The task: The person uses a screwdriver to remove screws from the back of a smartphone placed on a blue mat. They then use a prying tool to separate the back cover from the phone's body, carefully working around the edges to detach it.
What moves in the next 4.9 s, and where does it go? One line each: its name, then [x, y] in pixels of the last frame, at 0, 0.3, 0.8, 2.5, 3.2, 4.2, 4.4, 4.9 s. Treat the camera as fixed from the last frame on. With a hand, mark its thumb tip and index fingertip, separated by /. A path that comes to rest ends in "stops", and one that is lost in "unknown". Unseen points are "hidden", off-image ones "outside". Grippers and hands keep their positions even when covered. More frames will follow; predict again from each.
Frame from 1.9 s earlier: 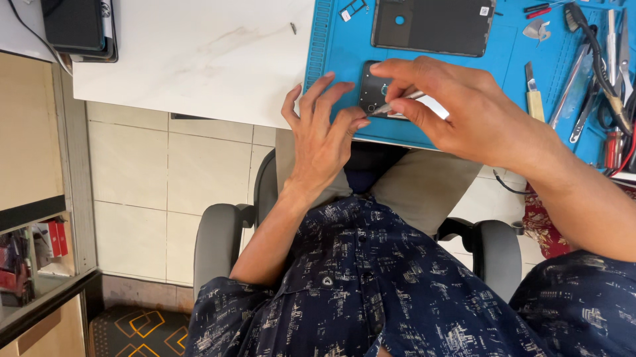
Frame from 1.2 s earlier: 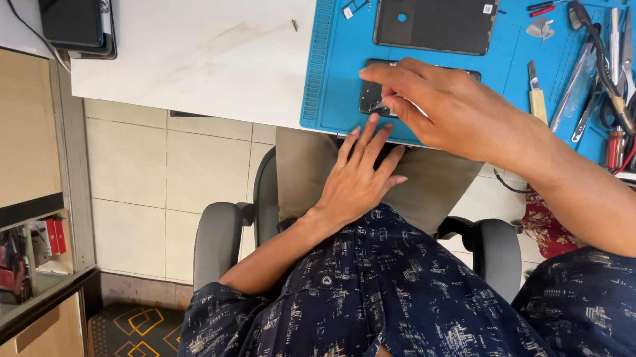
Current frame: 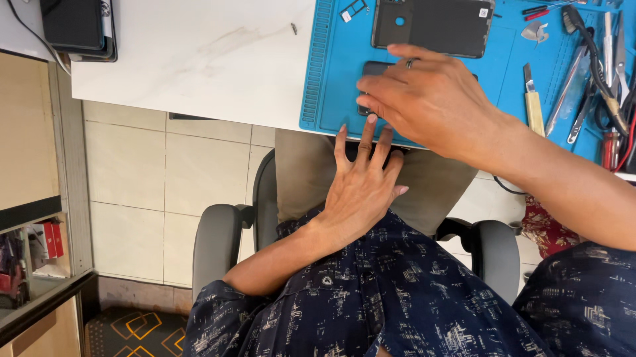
silver screwdriver with red cap: hidden hidden hidden outside [457, 48] [440, 90] stops
right hand: [365, 98]/[363, 82] [377, 97]/[354, 66] [371, 100]/[367, 85] outside [451, 36]/[472, 2] [439, 76]/[458, 47] stops

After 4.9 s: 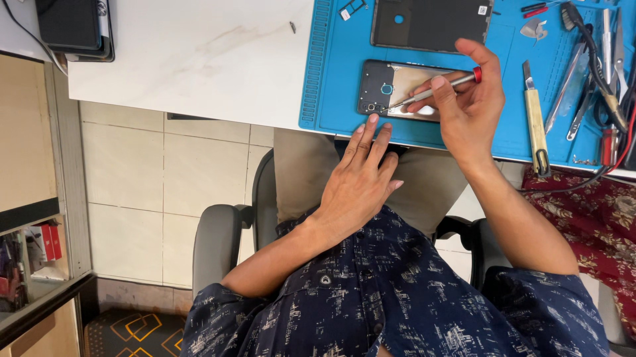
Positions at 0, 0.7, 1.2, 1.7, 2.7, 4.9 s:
silver screwdriver with red cap: [437, 89] [393, 110] [395, 107] [397, 102] [401, 100] outside
opened black smartphone with silver plate: [415, 92] [415, 92] [415, 92] [415, 92] [415, 92] [384, 93]
left hand: [401, 179]/[386, 161] [401, 181]/[387, 160] [401, 181]/[386, 162] [401, 180]/[386, 161] [373, 139]/[373, 131] [339, 125]/[345, 57]
right hand: [435, 76]/[454, 47] [407, 114]/[389, 90] [391, 99]/[396, 91] [394, 105]/[378, 77] [397, 110]/[370, 65] outside

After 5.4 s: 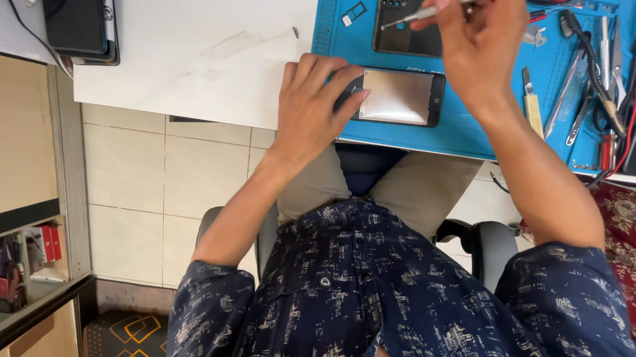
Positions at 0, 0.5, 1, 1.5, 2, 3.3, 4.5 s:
silver screwdriver with red cap: [429, 12] [502, 81] [509, 83] [497, 85] [498, 85] [490, 86] [488, 85]
left hand: [369, 89]/[361, 71] [430, 91]/[422, 90] [434, 92]/[422, 94] [431, 95]/[426, 91] [430, 92]/[425, 93] [421, 102]/[415, 103] [423, 98]/[425, 95]
right hand: [445, 0]/outside [500, 69]/[531, 37] [510, 71]/[540, 41] [501, 70]/[524, 48] [505, 71]/[528, 49] [502, 64]/[514, 61] [498, 66]/[514, 59]

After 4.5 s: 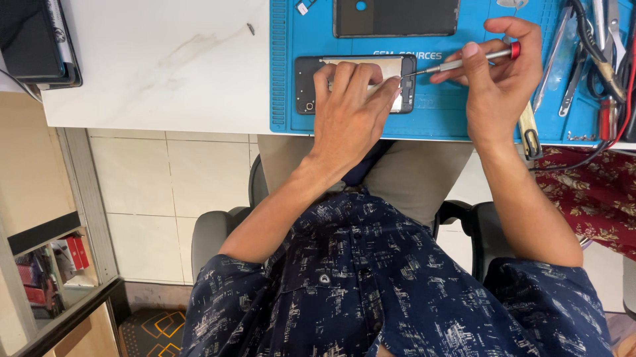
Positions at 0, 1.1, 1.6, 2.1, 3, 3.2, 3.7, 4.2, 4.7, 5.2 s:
silver screwdriver with red cap: [461, 62] [464, 62] [466, 66] [466, 65] [448, 77] [445, 77] [414, 71] [421, 67] [410, 71] [420, 68]
left hand: [392, 84]/[394, 82] [395, 84]/[400, 80] [386, 87]/[390, 85] [391, 90]/[390, 87] [373, 91]/[380, 90] [372, 86]/[383, 87] [361, 89]/[382, 85] [381, 88]/[380, 92] [375, 87]/[381, 89] [383, 87]/[378, 87]
right hand: [468, 40]/[487, 30] [472, 41]/[491, 30] [475, 44]/[494, 33] [476, 44]/[494, 34] [454, 60]/[468, 47] [446, 61]/[459, 47] [412, 69]/[403, 25] [426, 67]/[400, 18] [414, 66]/[391, 23] [411, 64]/[409, 19]

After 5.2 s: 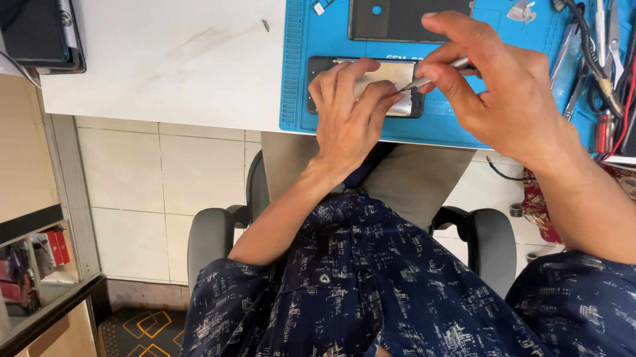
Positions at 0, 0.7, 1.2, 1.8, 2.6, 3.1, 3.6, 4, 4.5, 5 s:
silver screwdriver with red cap: [439, 72] [439, 80] [470, 40] [465, 37] [456, 43] [455, 47] [481, 72] [486, 76] [490, 65] [454, 80]
left hand: [396, 90]/[391, 90] [400, 93]/[392, 85] [392, 84]/[393, 86] [366, 87]/[388, 81] [383, 76]/[387, 87] [387, 79]/[394, 87] [393, 84]/[397, 89] [399, 90]/[403, 96] [416, 149]/[419, 116] [416, 182]/[423, 138]
right hand: [430, 68]/[432, 24] [424, 76]/[429, 39] [457, 35]/outside [455, 48]/outside [451, 25]/[460, 1] [449, 46]/outside [480, 59]/[506, 10] [485, 60]/[508, 25] [477, 60]/[498, 12] [444, 87]/[446, 41]

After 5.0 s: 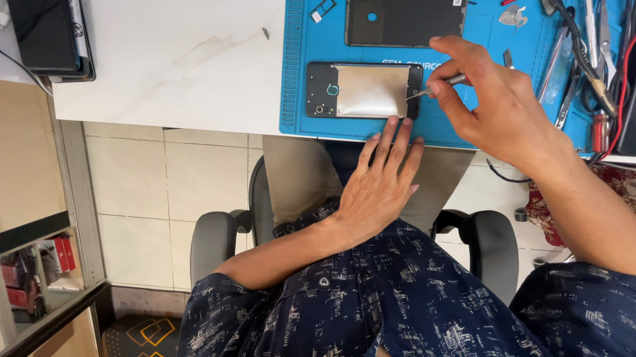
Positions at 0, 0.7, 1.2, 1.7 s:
silver screwdriver with red cap: [447, 83] [434, 96] [446, 85] [445, 100]
right hand: [438, 90]/[437, 46] [434, 87]/[434, 49] [444, 93]/[422, 42] [440, 102]/[427, 63]

